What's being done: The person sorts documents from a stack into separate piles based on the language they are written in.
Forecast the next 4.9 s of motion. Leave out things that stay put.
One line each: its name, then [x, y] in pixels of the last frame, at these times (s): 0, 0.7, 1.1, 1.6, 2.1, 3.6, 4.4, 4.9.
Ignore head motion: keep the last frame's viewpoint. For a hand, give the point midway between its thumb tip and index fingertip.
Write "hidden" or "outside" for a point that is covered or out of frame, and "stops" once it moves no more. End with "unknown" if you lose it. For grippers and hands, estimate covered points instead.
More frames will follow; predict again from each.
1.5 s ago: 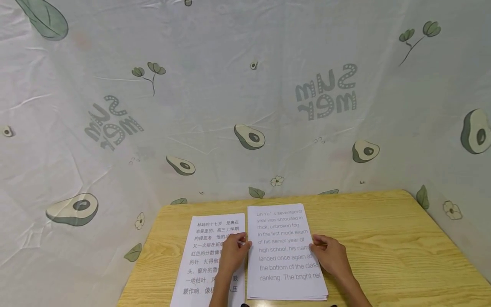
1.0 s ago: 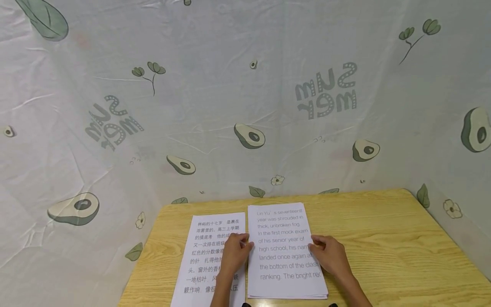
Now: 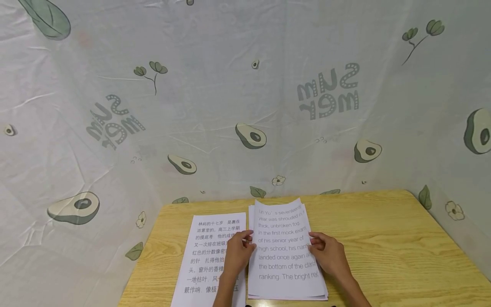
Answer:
paper sheet with English text: [283, 247] [285, 242] [285, 240] [289, 238] [308, 241] [358, 247] stops
left hand: [259, 238] [256, 236] [255, 234] [258, 233] [276, 234] [324, 237] [327, 238] [318, 237]
right hand: [314, 241] [317, 238] [318, 236] [323, 234] [341, 234] [394, 241] [396, 244] [392, 241]

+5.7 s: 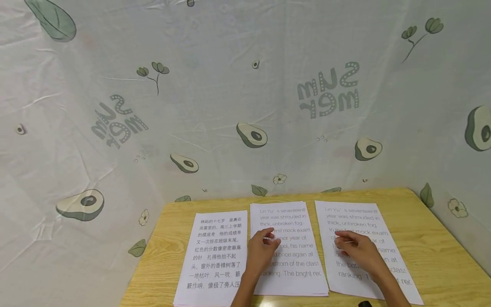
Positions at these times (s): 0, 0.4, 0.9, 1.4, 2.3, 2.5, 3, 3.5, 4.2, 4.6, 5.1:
paper sheet with English text: [286, 246] [286, 246] [286, 246] [282, 239] [280, 242] [281, 242] [281, 242] [282, 238] [284, 237] [286, 236] [305, 237]
left hand: [282, 234] [265, 233] [259, 234] [260, 239] [260, 234] [261, 235] [259, 234] [257, 233] [257, 232] [258, 232] [275, 229]
right hand: [340, 237] [325, 235] [319, 237] [317, 240] [312, 237] [313, 238] [314, 237] [317, 235] [319, 234] [321, 233] [340, 231]

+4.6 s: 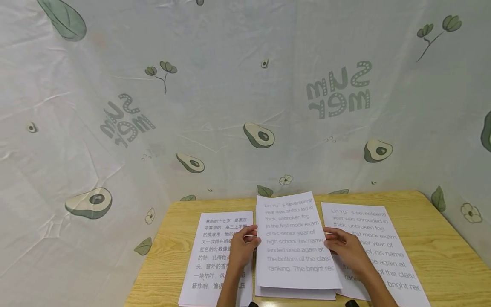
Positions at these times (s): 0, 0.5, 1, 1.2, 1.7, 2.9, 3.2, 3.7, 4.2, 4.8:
paper sheet with English text: [294, 239] [313, 239] [337, 243] [346, 245] [362, 246] [369, 251] stops
left hand: [264, 233] [281, 231] [304, 232] [312, 231] [326, 231] [336, 231] [320, 231] [291, 232] [264, 229] [263, 234]
right hand: [328, 235] [348, 234] [373, 238] [382, 239] [400, 242] [414, 247] [400, 244] [365, 240] [353, 242] [337, 238]

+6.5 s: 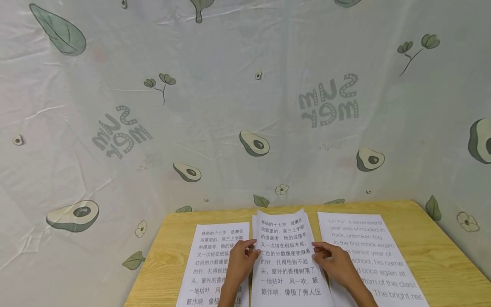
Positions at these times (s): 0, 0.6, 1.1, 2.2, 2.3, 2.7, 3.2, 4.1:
paper sheet with Chinese text: [287, 258] [287, 257] [287, 254] [286, 253] [286, 253] [275, 251] [258, 255] [227, 264]
left hand: [263, 245] [261, 246] [258, 245] [257, 244] [256, 243] [247, 243] [231, 246] [202, 253]
right hand: [317, 250] [319, 248] [321, 247] [319, 245] [318, 245] [309, 243] [292, 246] [261, 255]

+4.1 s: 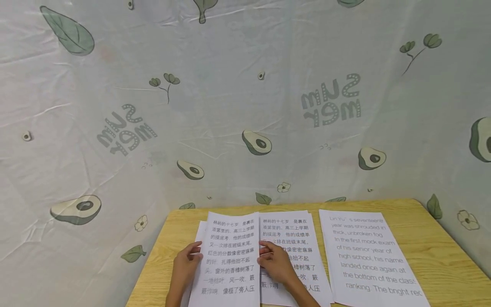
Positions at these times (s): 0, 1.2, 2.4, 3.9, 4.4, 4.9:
paper sheet with Chinese text: [229, 259] [223, 275] stops
left hand: [205, 248] [194, 252] [251, 241] [265, 243] [266, 243] [262, 243]
right hand: [262, 251] [252, 257] [309, 249] [320, 249] stops

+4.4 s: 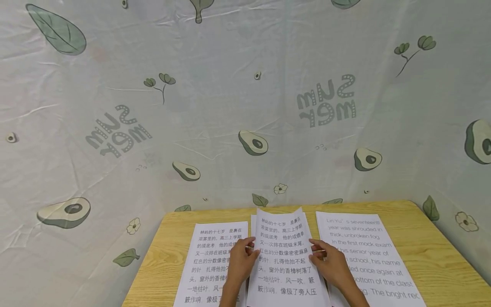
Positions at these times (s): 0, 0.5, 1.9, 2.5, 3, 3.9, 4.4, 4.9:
paper sheet with Chinese text: [285, 258] [284, 257] [261, 257] [240, 262] [224, 265] [214, 265] stops
left hand: [262, 245] [258, 244] [235, 247] [216, 250] [200, 254] [191, 256] [189, 255] [206, 249]
right hand: [314, 249] [315, 248] [295, 246] [274, 252] [257, 253] [246, 255] [250, 257] [273, 252]

